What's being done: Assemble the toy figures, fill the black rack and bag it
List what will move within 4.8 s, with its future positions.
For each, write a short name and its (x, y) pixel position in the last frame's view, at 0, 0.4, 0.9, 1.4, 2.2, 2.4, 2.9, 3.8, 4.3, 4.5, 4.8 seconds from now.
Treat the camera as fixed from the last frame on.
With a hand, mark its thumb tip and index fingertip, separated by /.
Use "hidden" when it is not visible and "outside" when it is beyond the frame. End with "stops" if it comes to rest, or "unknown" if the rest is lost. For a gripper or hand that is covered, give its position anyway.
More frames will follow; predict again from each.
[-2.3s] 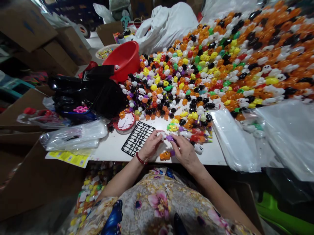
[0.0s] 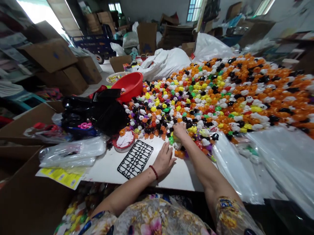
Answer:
white ghost figure: hidden hidden hidden (174, 126) (175, 156) (174, 158) (170, 158) (174, 164) stops
stick with black spider: hidden (175, 122) (182, 164) (186, 160) (182, 161) (181, 163) (175, 158) stops
orange toy figure: hidden hidden hidden hidden hidden hidden hidden hidden (171, 135) (170, 147) (171, 150)
stick with black spider: hidden hidden hidden hidden hidden hidden hidden (178, 132) (187, 139) (181, 145) (179, 149)
left hand: (175, 158)/(174, 149) (166, 141)/(167, 143) (173, 127)/(173, 130) (177, 128)/(176, 126) (177, 153)/(174, 157) (177, 156)/(174, 161) (169, 156)/(168, 158) (163, 117)/(161, 116) (170, 131)/(171, 131) (172, 143)/(171, 144) (174, 146)/(171, 148)
right hand: (175, 130)/(171, 129) (176, 125)/(174, 122) (182, 166)/(180, 158) (188, 162)/(184, 158) (185, 163)/(181, 159) (182, 164)/(178, 161) (177, 158)/(173, 155) (176, 131)/(176, 132) (188, 141)/(187, 142) (185, 144)/(183, 144) (182, 148)/(182, 148)

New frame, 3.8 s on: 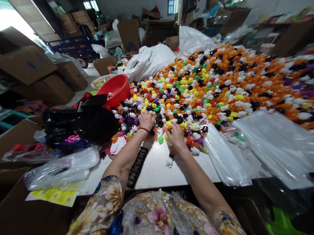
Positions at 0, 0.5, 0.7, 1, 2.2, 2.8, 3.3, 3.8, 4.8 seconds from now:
orange toy figure: hidden (162, 135) (162, 147) (164, 150) hidden hidden hidden hidden hidden
stick with black spider: (170, 130) (177, 137) (172, 144) (171, 148) (189, 138) hidden hidden hidden hidden
green toy figure: (161, 140) (161, 140) (161, 140) (161, 140) (161, 140) (157, 143) (159, 149) (162, 154) (162, 160)
stick with orange ornament: hidden hidden hidden hidden hidden hidden (166, 149) (167, 155) (167, 162)
left hand: (154, 117)/(152, 116) (161, 132)/(162, 131) (164, 143)/(163, 144) (166, 146)/(164, 148) (159, 144)/(159, 146) (159, 145)/(156, 141) (160, 143)/(158, 146) (162, 147)/(160, 153) (159, 149)/(160, 158)
right hand: (167, 130)/(168, 131) (178, 139)/(178, 139) (175, 142)/(174, 142) (173, 147)/(174, 147) (187, 138)/(187, 136) (162, 128)/(161, 126) (170, 152)/(165, 147) (169, 156)/(165, 154) (164, 162)/(166, 164)

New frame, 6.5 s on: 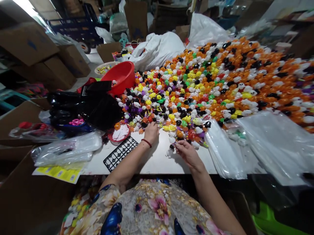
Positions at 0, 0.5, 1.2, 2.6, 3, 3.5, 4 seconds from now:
striped stick with black spider: (172, 146) (173, 144) (174, 141) (171, 148) (171, 152) (169, 154) (172, 148)
white-topped purple toy: hidden (175, 152) (181, 149) (184, 156) (183, 156) (177, 159) (183, 151)
left hand: (157, 129)/(158, 129) (152, 132)/(156, 133) (167, 131)/(169, 127) (166, 144)/(163, 148) (167, 144)/(164, 150) (163, 144)/(163, 151) (166, 140)/(164, 147)
right hand: (176, 144)/(177, 143) (168, 145)/(168, 150) (174, 145)/(171, 141) (174, 151)/(172, 148) (173, 154)/(171, 152) (169, 155)/(168, 156) (173, 151)/(173, 151)

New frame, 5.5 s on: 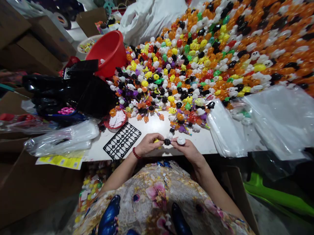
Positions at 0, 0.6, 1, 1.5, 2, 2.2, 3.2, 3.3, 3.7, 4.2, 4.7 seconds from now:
yellow toy figure: (157, 140) (143, 153) (141, 154) (140, 156) (143, 160) (143, 155) (149, 155) (149, 155) (148, 151) (150, 154) (148, 142)
striped stick with black spider: (167, 142) (152, 153) (146, 157) (149, 155) (151, 154) (153, 151) (151, 152) (151, 152) (150, 153) (151, 148) (151, 144)
white-topped purple toy: (181, 140) (169, 147) (164, 149) (166, 154) (162, 151) (165, 149) (161, 152) (160, 152) (161, 147) (161, 150) (161, 139)
left hand: (165, 143)/(164, 143) (155, 151)/(157, 147) (152, 154)/(156, 153) (151, 152)/(151, 154) (155, 150)/(153, 152) (152, 143)/(153, 149) (152, 144)/(153, 150) (152, 144)/(153, 150) (150, 139)/(153, 146) (154, 141)/(154, 148) (150, 130)/(150, 139)
right hand: (170, 144)/(170, 143) (159, 150)/(162, 154) (155, 153)/(157, 157) (156, 153)/(154, 144) (157, 154)/(153, 150) (158, 152)/(156, 147) (153, 158)/(159, 155) (152, 159)/(159, 156) (154, 155)/(155, 150) (154, 156)/(157, 155) (155, 143)/(155, 142)

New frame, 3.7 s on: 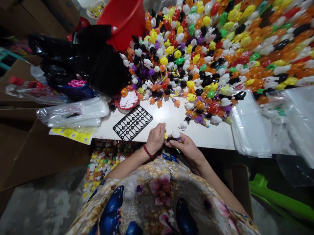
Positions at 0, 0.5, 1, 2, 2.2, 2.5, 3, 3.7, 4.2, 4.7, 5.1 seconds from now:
yellow toy figure: (166, 136) (167, 140) (166, 127) (184, 123) stops
striped stick with black spider: (170, 138) (170, 134) (170, 130) (185, 131) stops
white-topped purple toy: (176, 135) (174, 138) (176, 126) (195, 122) (197, 125) (197, 126) (196, 127) (195, 127) (199, 128) (193, 131) (190, 135)
red toy figure: hidden hidden hidden hidden hidden hidden hidden hidden (163, 96) (172, 127) (174, 131)
stick with orange ornament: hidden hidden hidden (189, 115) (189, 121) (188, 123) (186, 125) (186, 125) (187, 126) (181, 130) (180, 133)
left hand: (164, 125)/(165, 133) (167, 128)/(166, 135) (164, 116)/(163, 125) (181, 104)/(184, 108) (164, 91)/(170, 88) (165, 88)/(167, 86) (166, 91)/(166, 92) (159, 97)/(161, 95) (166, 96)/(167, 91) (178, 119)/(171, 125) (180, 121)/(173, 129)
right hand: (168, 141)/(168, 138) (167, 143)/(169, 143) (169, 130)/(168, 129) (190, 121)/(186, 115) (190, 125)/(185, 123) (191, 127)/(188, 121) (190, 129)/(185, 124) (189, 129)/(184, 123) (191, 129)/(186, 125) (186, 133)/(183, 131) (187, 137)/(182, 135)

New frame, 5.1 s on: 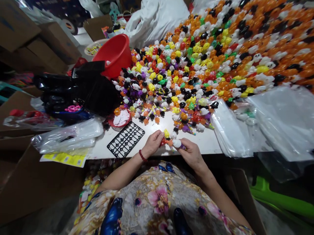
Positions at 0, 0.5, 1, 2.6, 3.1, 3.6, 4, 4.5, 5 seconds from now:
white-topped purple toy: (177, 144) (177, 144) (173, 143) (185, 136) (184, 129) (185, 139) (187, 138) (184, 146) (179, 145)
red toy figure: (163, 142) (164, 143) (164, 143) (159, 131) stops
stick with orange ornament: (170, 143) (170, 143) (168, 144) (162, 126) stops
yellow toy figure: hidden hidden hidden hidden hidden hidden (164, 121) (162, 131) hidden
stick with orange ornament: hidden hidden hidden hidden (178, 124) (177, 133) (176, 131) (174, 139) (171, 142)
left hand: (166, 132)/(163, 140) (167, 133)/(162, 141) (164, 131)/(163, 141) (156, 120)/(159, 119) (172, 124)/(172, 125) (155, 90)/(154, 85) (165, 117)/(162, 119) (170, 131)/(164, 131) unknown
right hand: (175, 146)/(171, 145) (177, 146)/(172, 146) (171, 147)/(171, 147) (178, 134)/(176, 137) (176, 126)/(174, 122) (177, 138)/(174, 133) (177, 136)/(176, 135) (176, 144)/(174, 144) (172, 144)/(171, 148)

